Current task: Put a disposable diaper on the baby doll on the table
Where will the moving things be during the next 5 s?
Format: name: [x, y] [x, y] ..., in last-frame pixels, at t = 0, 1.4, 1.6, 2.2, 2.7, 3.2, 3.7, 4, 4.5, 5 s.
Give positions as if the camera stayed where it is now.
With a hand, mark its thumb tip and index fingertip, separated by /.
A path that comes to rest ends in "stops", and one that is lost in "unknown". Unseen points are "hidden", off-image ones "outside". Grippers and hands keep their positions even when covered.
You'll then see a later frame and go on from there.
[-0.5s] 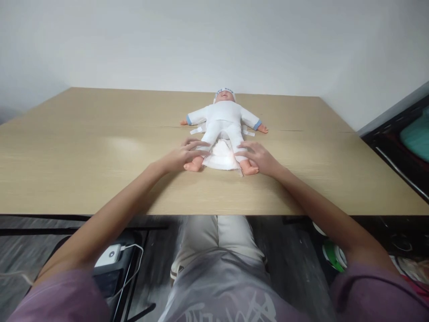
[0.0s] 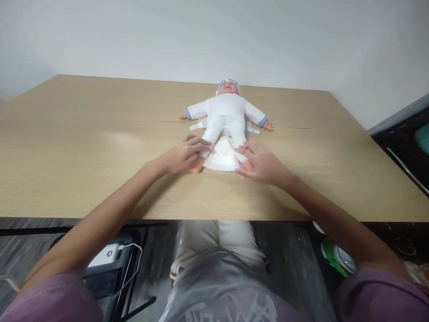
white disposable diaper: [222, 155] [229, 120] [228, 125] [233, 140] [236, 144] [234, 145] [234, 144] [233, 146] [235, 141] [224, 140]
left hand: [203, 156]/[212, 154] [219, 100]/[219, 106] [220, 102]/[219, 114] [216, 120]/[211, 121] [250, 124]/[244, 123] [250, 136]/[247, 128] [250, 138]/[246, 128] [246, 138]/[244, 127] [247, 131]/[246, 117] [202, 142]/[200, 136]
right hand: [236, 169]/[234, 151] [239, 105]/[241, 113] [239, 112]/[239, 118] [257, 133]/[260, 136] [258, 145]/[266, 146] [259, 146]/[266, 149] [254, 121]/[260, 131] [237, 124]/[243, 128] [245, 143]/[237, 125] [226, 134]/[221, 124]

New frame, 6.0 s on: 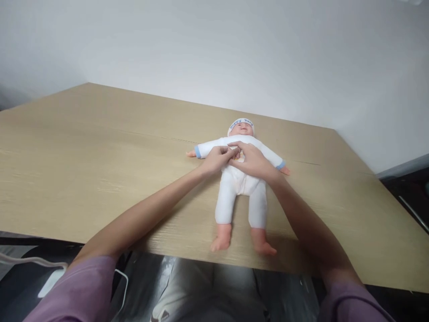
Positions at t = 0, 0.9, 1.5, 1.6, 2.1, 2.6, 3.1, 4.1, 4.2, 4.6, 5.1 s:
left hand: [240, 148]/[235, 160] [229, 159]/[228, 155] [237, 194]/[229, 191] [238, 194]/[230, 189] [239, 190]/[228, 193] [237, 189]/[231, 189] [236, 187]/[225, 176] [238, 182]/[230, 184] [239, 183]/[230, 185] [241, 184]/[230, 186] [240, 185]/[236, 184]
right hand: [230, 159]/[227, 150] [252, 161]/[239, 152] [250, 195]/[251, 197] [249, 195]/[250, 196] [247, 195]/[246, 193] [247, 197]/[245, 190] [254, 186]/[256, 187] [251, 186]/[254, 191] [251, 186]/[254, 190] [252, 187]/[254, 189] [248, 189]/[252, 191]

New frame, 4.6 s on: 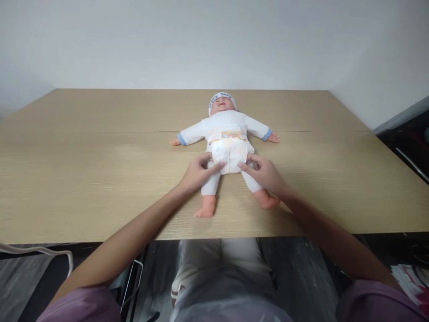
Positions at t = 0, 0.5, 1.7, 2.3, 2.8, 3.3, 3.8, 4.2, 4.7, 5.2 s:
baby doll in white outfit: [227, 133] [227, 133] [227, 133] [227, 133] [228, 137] [227, 134] [233, 154] [265, 307] outside outside
white disposable diaper: [229, 153] [228, 153] [229, 154] [232, 151] [233, 158] [230, 154] [240, 174] outside [272, 315] outside
left hand: [226, 163]/[217, 168] [227, 164]/[224, 165] [222, 160]/[218, 161] [202, 145]/[196, 132] [207, 132]/[201, 124] [202, 135]/[197, 127] [207, 163]/[199, 157] outside/[203, 315] outside outside
right hand: [239, 164]/[242, 167] [235, 167]/[241, 169] [241, 168]/[240, 163] [258, 153]/[260, 139] [246, 130]/[246, 119] [250, 134]/[252, 126] [254, 149]/[257, 142] [271, 233]/[265, 224] [249, 266]/[240, 256] outside

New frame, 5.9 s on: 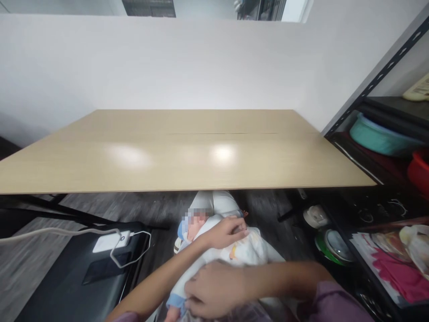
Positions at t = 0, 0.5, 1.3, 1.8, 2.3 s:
left hand: [250, 232]/[241, 236] [248, 237]/[242, 240] [247, 236]/[242, 238] [235, 226]/[241, 240] [248, 240]/[242, 239]
right hand: [183, 318]/[195, 304] [184, 307]/[188, 298] [184, 303]/[189, 297] [185, 300]/[188, 298] [186, 298]/[192, 296]

